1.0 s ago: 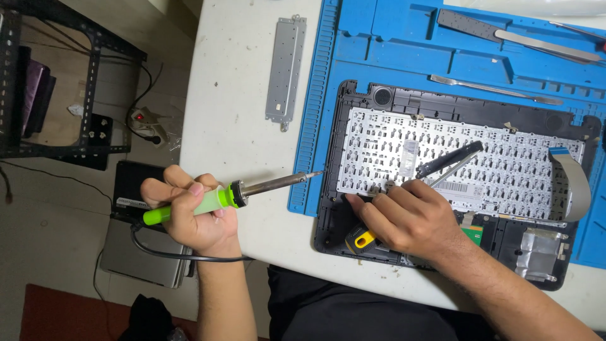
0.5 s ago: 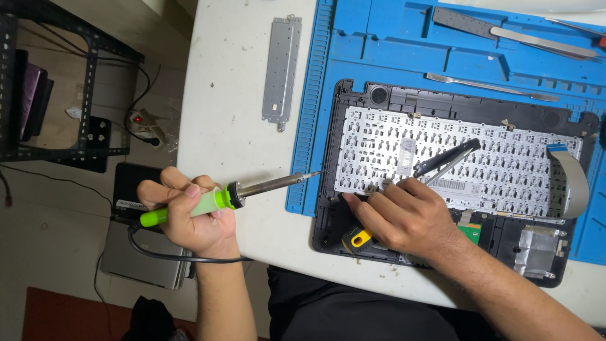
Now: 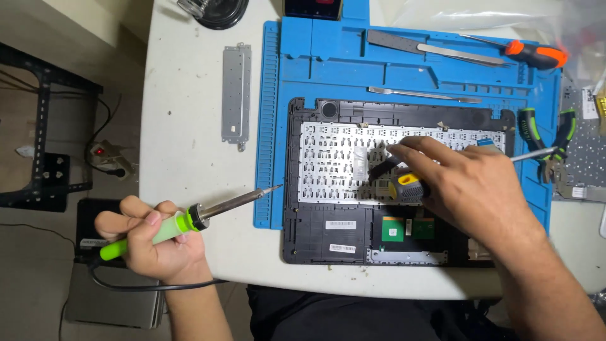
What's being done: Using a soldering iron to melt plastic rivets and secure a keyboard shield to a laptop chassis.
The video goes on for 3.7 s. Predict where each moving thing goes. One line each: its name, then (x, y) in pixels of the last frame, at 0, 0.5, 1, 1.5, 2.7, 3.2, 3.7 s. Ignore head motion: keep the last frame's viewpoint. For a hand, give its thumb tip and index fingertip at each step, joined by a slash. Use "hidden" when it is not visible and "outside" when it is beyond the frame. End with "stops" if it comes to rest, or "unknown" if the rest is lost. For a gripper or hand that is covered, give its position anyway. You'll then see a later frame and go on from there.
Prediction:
green-handled soldering iron: (192, 219) (198, 218) (265, 251) (278, 248) stops
yellow and black screwdriver: (413, 185) (411, 185) (482, 221) (492, 227) (485, 225) stops
black plastic strip: (388, 165) (386, 176) (415, 224) (430, 229) stops
left hand: (151, 217)/(134, 237) (157, 217)/(141, 237) (225, 243)/(205, 273) (242, 243)/(221, 272) (244, 242)/(223, 272) (241, 243)/(221, 273) (239, 243)/(220, 272)
right hand: (430, 188)/(389, 150) (409, 193)/(398, 164) (424, 227)/(416, 220) (433, 232)/(428, 225) (430, 233)/(427, 228) stops

